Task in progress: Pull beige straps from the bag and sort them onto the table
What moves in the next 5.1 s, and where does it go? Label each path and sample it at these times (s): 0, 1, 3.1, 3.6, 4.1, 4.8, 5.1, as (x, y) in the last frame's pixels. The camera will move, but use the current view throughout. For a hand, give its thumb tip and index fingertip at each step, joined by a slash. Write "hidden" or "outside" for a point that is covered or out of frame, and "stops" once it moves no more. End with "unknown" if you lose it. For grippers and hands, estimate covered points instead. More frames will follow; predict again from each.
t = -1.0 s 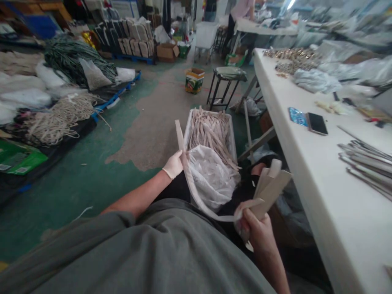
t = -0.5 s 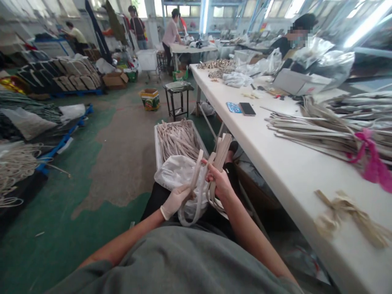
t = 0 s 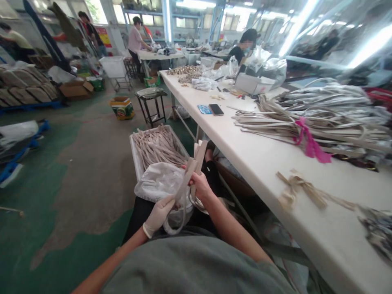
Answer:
bundle of beige straps: (197, 167) (199, 168) (212, 180) (209, 180) (207, 181) (198, 176) (181, 182)
translucent plastic sleeve: hidden hidden hidden hidden hidden (171, 178) (172, 204)
left hand: (178, 201)/(178, 205) (176, 200)/(179, 204) (160, 181)/(162, 184) (173, 188)/(171, 188) (167, 180)/(168, 175) (166, 178)/(169, 177) (170, 206)/(174, 205)
right hand: (187, 168)/(188, 170) (190, 170)/(188, 171) (204, 189)/(205, 189) (203, 190)/(205, 189) (203, 191)/(204, 190) (192, 184)/(189, 185) (171, 195)/(171, 189)

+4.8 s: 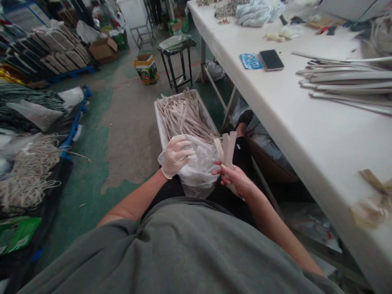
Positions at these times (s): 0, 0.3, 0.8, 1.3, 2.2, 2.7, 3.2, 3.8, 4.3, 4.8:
bundle of beige straps: (228, 157) (205, 160) (203, 159) (208, 163) (199, 180) (198, 180) (190, 171) (171, 164) (179, 167) (174, 162)
translucent plastic sleeve: (195, 155) (195, 181) (195, 184) (177, 156) (171, 173) (170, 173) (162, 177) (144, 168) (148, 172) (146, 173)
left hand: (190, 154)/(193, 153) (192, 184)/(196, 184) (196, 188)/(198, 192) (158, 136)/(160, 141) (177, 161)/(179, 166) (179, 163)/(180, 168) (182, 174)/(182, 177) (165, 173)/(172, 175) (163, 169)/(168, 170) (169, 172)/(177, 174)
right hand: (219, 165)/(215, 164) (194, 173)/(194, 165) (194, 177)/(194, 167) (205, 173)/(200, 172) (199, 199)/(203, 201) (197, 198)/(201, 200) (188, 188)/(192, 190) (172, 182)/(179, 184) (178, 181)/(184, 183) (176, 178)/(182, 180)

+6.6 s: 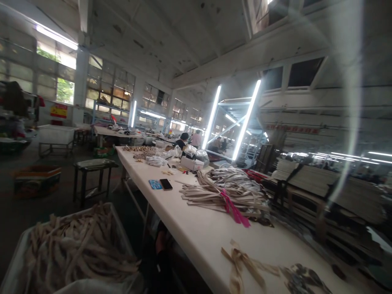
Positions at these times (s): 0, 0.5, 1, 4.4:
bundle of beige straps: hidden hidden (125, 291) outside

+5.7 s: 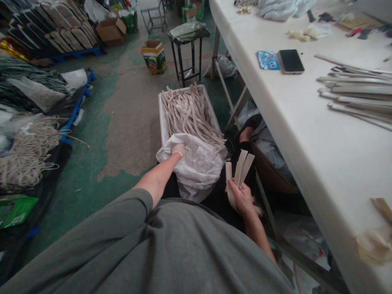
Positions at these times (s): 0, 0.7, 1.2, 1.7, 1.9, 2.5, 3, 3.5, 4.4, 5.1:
bundle of beige straps: (239, 174) (214, 158) (192, 167) (214, 136) (239, 133) (229, 132) (222, 135) (198, 170) (188, 171) (178, 165)
translucent plastic sleeve: hidden (190, 163) (182, 163) (198, 161) (201, 153) (191, 159) (144, 138) (162, 170) (158, 169) (143, 163)
left hand: (188, 150)/(187, 149) (185, 169)/(177, 175) (183, 152)/(179, 153) (201, 171)/(202, 175) (186, 168)/(189, 172) (165, 192)/(168, 189) (134, 140)/(138, 141) (163, 162)/(163, 166) (173, 166)/(172, 169) (149, 161)/(151, 160)
right hand: (227, 179)/(227, 183) (206, 173)/(201, 165) (190, 184)/(192, 185) (201, 149)/(203, 152) (223, 133)/(225, 137) (219, 127)/(222, 132) (212, 138)/(212, 142) (190, 184)/(196, 191) (182, 185)/(188, 190) (174, 178)/(179, 183)

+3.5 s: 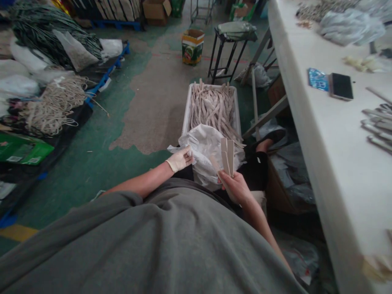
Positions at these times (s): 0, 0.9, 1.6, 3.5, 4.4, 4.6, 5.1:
bundle of beige straps: (228, 161) (216, 159) (210, 151) (215, 161) (209, 178) (205, 169) (256, 171)
translucent plastic sleeve: (187, 153) (187, 149) (179, 140) (194, 156) (196, 162) (191, 156) (200, 173)
left hand: (189, 146)/(189, 149) (202, 152)/(200, 154) (187, 139)/(185, 139) (195, 151)/(193, 154) (199, 158)/(203, 162) (200, 162)/(206, 162) (171, 143)/(180, 145)
right hand: (218, 170)/(219, 179) (208, 170)/(210, 176) (204, 161)/(205, 167) (211, 170)/(213, 177) (213, 175)/(205, 174) (211, 168)/(204, 164) (237, 180)/(230, 185)

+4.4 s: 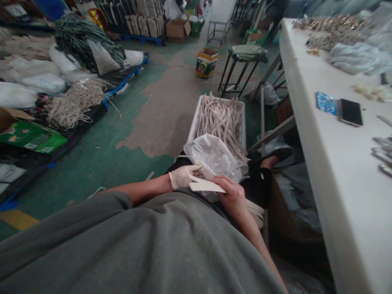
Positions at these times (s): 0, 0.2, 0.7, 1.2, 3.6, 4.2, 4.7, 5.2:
bundle of beige straps: (209, 187) (206, 178) (258, 186) (255, 163) (256, 178) (233, 161) (252, 147) (240, 173)
translucent plastic sleeve: (199, 170) (194, 163) (202, 181) (195, 180) hidden hidden hidden hidden
translucent plastic sleeve: hidden hidden hidden hidden hidden (209, 188) (221, 178) (215, 161)
left hand: (201, 167)/(205, 171) (202, 171)/(208, 171) (177, 148)/(185, 152) (211, 165)/(216, 167) (227, 161)/(226, 165) (220, 185)/(215, 193) (219, 191)/(214, 196) (212, 152)/(208, 158)
right hand: (214, 185)/(207, 182) (213, 178)/(206, 173) (237, 192)/(230, 197) (238, 171)/(234, 172) (247, 179)/(243, 179) (220, 166)/(220, 170) (233, 155)/(234, 158) (230, 178)/(224, 186)

